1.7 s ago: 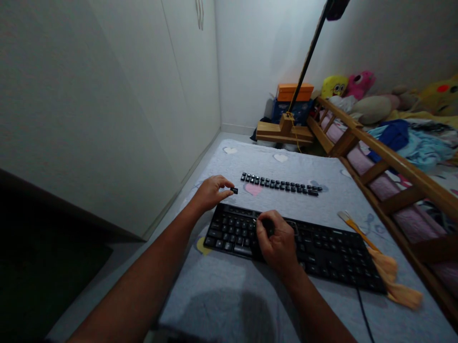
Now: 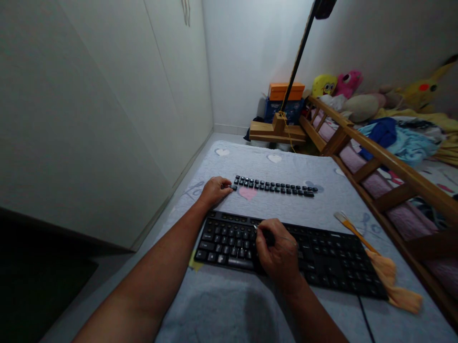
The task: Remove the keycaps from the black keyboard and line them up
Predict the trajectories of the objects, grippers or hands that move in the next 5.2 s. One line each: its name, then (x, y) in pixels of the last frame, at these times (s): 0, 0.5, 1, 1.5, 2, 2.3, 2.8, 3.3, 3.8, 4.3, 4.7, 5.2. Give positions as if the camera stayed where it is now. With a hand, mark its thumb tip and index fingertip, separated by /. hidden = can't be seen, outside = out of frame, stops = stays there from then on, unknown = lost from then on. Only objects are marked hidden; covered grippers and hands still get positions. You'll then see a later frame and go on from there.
wire keycap puller: (267, 232) (266, 233) (266, 231) (263, 234) (239, 232) (231, 232) (227, 238) (231, 232) (230, 232) (225, 233) (228, 236) (230, 232)
left hand: (231, 190)/(232, 185) (232, 188)/(232, 185) (232, 189)/(233, 183) (221, 187)/(223, 184) (217, 205)/(222, 203) (217, 206)/(223, 204) stops
right hand: (262, 232)/(258, 234) (261, 232)/(257, 234) (254, 230)/(254, 229) (252, 233)/(249, 234) (230, 234)/(227, 230) (222, 236)/(219, 231) (222, 241)/(219, 241) (225, 235)/(218, 234) (224, 235)/(219, 235) (221, 236)/(216, 240) (222, 237)/(220, 239) (224, 233)/(222, 232)

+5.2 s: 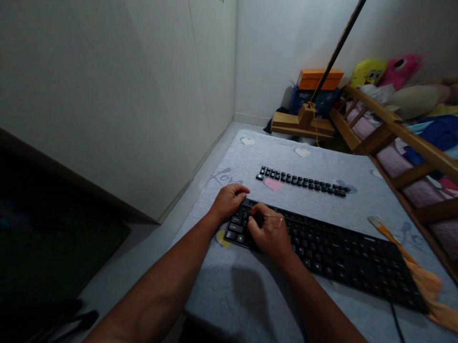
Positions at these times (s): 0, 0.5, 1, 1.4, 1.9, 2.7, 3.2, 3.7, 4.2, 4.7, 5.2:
wire keycap puller: (258, 218) (259, 217) (258, 215) (260, 212) (260, 213) (257, 215) (261, 208) (261, 204) (255, 216) (261, 206) (266, 199)
black keycap: hidden hidden hidden hidden hidden hidden hidden hidden hidden (246, 215) (252, 208)
right hand: (253, 219)/(251, 217) (252, 217)/(251, 216) (250, 215)/(250, 214) (251, 214)/(251, 214) (250, 216)/(250, 213) (250, 217)/(250, 215) (251, 212)/(251, 211) (251, 211)/(251, 208) (249, 217)/(249, 217) (251, 211)/(252, 209) (253, 206)/(255, 204)

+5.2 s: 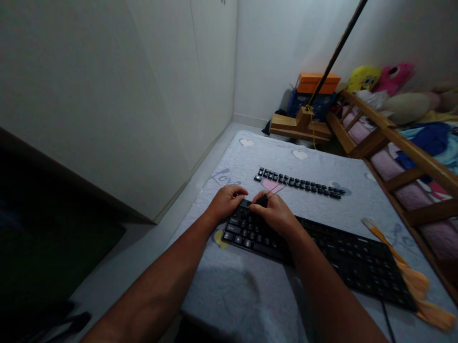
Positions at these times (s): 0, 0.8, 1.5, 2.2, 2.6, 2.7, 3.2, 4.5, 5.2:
wire keycap puller: (263, 200) (269, 203) (270, 196) (275, 182) (272, 181) (272, 181) (272, 181) (292, 211) (283, 219)
black keycap: (250, 209) (254, 205) (254, 199) (267, 181) stops
left hand: (243, 197)/(248, 196) (250, 208)/(253, 203) (252, 202)/(255, 197) (248, 194)/(250, 191) stops
right hand: (251, 207)/(252, 205) (259, 203)/(259, 204) (261, 203)/(256, 196) (269, 184)/(268, 181) (266, 184)/(265, 182) (266, 184)/(265, 182) (266, 184)/(265, 181) (291, 210)/(290, 216) (273, 214)/(269, 222)

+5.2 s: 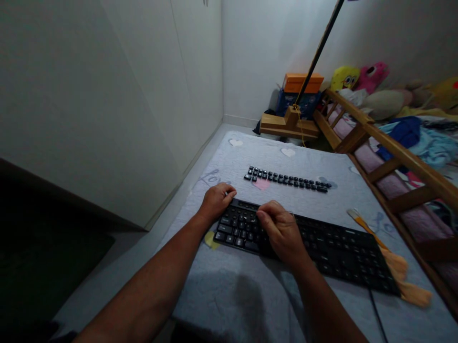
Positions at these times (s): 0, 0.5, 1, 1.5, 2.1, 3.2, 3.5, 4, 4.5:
wire keycap puller: (270, 215) (260, 221) (256, 224) (256, 221) (255, 225) (255, 213) (252, 215) stops
right hand: (260, 211)/(257, 219) (252, 221)/(253, 221) (251, 223)/(249, 224) (251, 222)/(249, 224) (250, 224)/(248, 227) (247, 215)/(247, 214) (244, 220)/(244, 216) stops

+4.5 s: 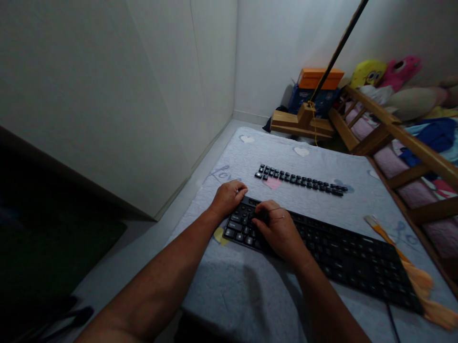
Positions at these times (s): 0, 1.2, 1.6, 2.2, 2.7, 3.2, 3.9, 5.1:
wire keycap puller: (263, 215) (267, 199) (274, 199) (274, 200) (279, 201) (276, 195) (277, 175) (277, 177)
black keycap: hidden (253, 213) (256, 206) (257, 207) (259, 203) (259, 200) (270, 179) (270, 178)
left hand: (246, 190)/(247, 192) (246, 191)/(247, 193) (253, 203)/(256, 199) (256, 209)/(257, 205) (258, 206)/(258, 201) (258, 205)/(260, 198) (252, 197)/(254, 194) (252, 199)/(254, 196)
right hand: (256, 219)/(255, 215) (257, 209)/(257, 207) (262, 205)/(263, 203) (263, 204)/(262, 203) (274, 204)/(268, 206) (265, 203)/(262, 198) (274, 182)/(271, 177) (274, 181)/(270, 179)

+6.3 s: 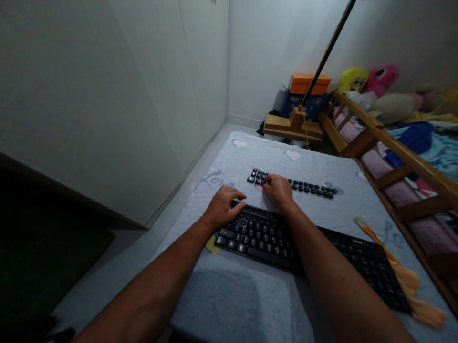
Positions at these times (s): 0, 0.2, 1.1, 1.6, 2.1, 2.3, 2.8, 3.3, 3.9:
wire keycap puller: (270, 181) (270, 181) (270, 172) (268, 171) (268, 172) (278, 166) (290, 216) (268, 230) (267, 231)
right hand: (266, 185)/(264, 182) (265, 185)/(264, 182) (268, 177)/(266, 174) (267, 177)/(265, 177) (266, 176)/(265, 176) (273, 168)/(271, 170) (287, 211)/(278, 213) (258, 231)/(256, 229) (259, 230)/(257, 234)

